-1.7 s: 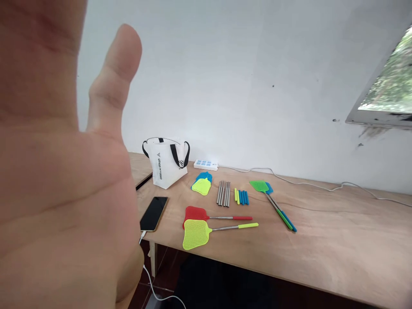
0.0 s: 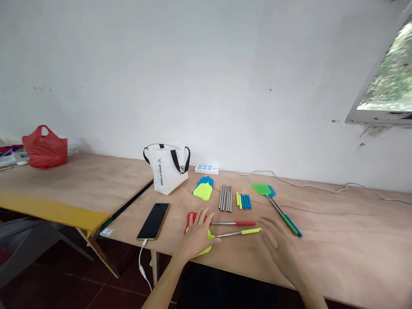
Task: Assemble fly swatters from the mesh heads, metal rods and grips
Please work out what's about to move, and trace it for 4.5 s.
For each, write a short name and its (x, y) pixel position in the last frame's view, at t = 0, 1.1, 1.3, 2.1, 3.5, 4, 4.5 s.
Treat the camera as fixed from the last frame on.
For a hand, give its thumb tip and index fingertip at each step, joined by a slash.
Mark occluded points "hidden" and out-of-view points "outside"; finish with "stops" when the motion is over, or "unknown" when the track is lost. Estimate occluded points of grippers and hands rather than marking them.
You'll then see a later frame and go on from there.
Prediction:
yellow fly swatter: (222, 235) (221, 228) stops
smartphone with charging cable: (154, 221) (154, 221) (154, 221) (156, 220) (166, 219) stops
left hand: (218, 240)/(215, 217) (214, 227)/(217, 225) (214, 226)/(217, 225) (163, 214)/(145, 208) (168, 225)/(166, 205) (165, 221)/(163, 207) (166, 228)/(166, 208)

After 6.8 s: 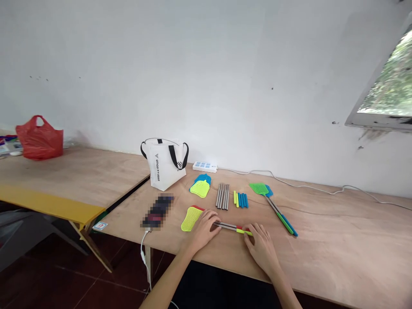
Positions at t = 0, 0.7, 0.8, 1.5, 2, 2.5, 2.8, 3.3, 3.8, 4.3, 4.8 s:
yellow fly swatter: (219, 225) (218, 222) (217, 222) (218, 222) (218, 227) (220, 224) (227, 220) (224, 228) (221, 233) (221, 234) (227, 222)
left hand: (220, 227)/(222, 223) (211, 223)/(217, 223) (209, 222)/(215, 222) (215, 224)/(217, 223) (221, 225)/(218, 226) (218, 221)/(216, 225) (203, 212)/(201, 216) (226, 227)/(227, 231) (227, 234)/(223, 235) (228, 235)/(220, 236) (208, 217)/(202, 222)
right hand: (247, 234)/(243, 233) (251, 237)/(238, 226) (251, 238)/(238, 225) (249, 233)/(243, 228) (250, 231)/(244, 229) (253, 233)/(245, 229) (285, 232)/(274, 229) (250, 234)/(245, 233) (237, 236)/(237, 241) (235, 239)/(238, 242) (274, 233)/(273, 236)

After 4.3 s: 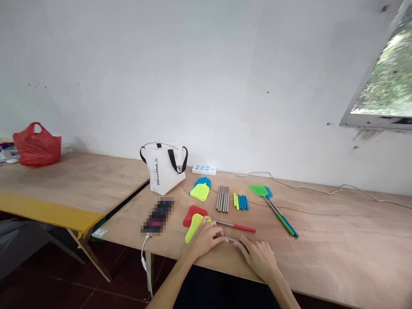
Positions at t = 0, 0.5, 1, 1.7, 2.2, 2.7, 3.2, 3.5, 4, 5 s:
yellow fly swatter: (222, 238) (227, 226) (226, 227) (220, 234) (221, 233) (220, 232) (224, 226) stops
red fly swatter: (220, 222) (220, 222) (220, 222) (220, 222) (227, 221) (242, 217) (242, 213) (228, 221) (227, 231) (233, 222)
left hand: (229, 239)/(222, 239) (209, 221)/(203, 226) (220, 225)/(215, 229) (227, 233)/(222, 233) (222, 228)/(220, 226) (221, 233)/(221, 233) (220, 223)/(222, 223) (219, 221)/(219, 222) (222, 227)/(218, 233) (204, 216)/(205, 220)
right hand: (236, 243)/(240, 245) (275, 235)/(275, 239) (260, 235)/(260, 239) (252, 231)/(248, 228) (262, 226)/(261, 235) (282, 224)/(277, 226) (283, 224)/(277, 224) (271, 223)/(264, 224) (242, 236)/(241, 240) (282, 233)/(292, 241)

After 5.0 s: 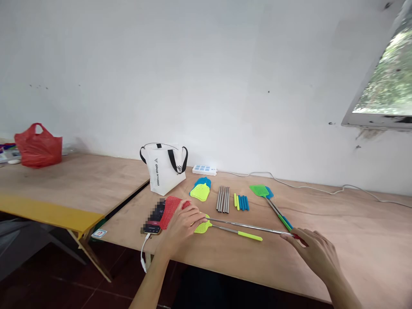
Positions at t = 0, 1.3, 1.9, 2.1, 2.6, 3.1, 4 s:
red fly swatter: (233, 224) (230, 222) (229, 235) (225, 234) (229, 228) (236, 233) (219, 234)
left hand: (204, 217)/(205, 221) (202, 217)/(201, 221) (227, 233)/(224, 235) (230, 234)/(227, 236) (210, 222)/(208, 227) (212, 225)/(211, 229) (222, 237)/(220, 236)
right hand: (283, 234)/(293, 243) (282, 230)/(282, 233) (256, 240)/(262, 254) (243, 239)/(245, 244) (272, 236)/(274, 245) (282, 240)/(295, 264) (244, 240)/(245, 242)

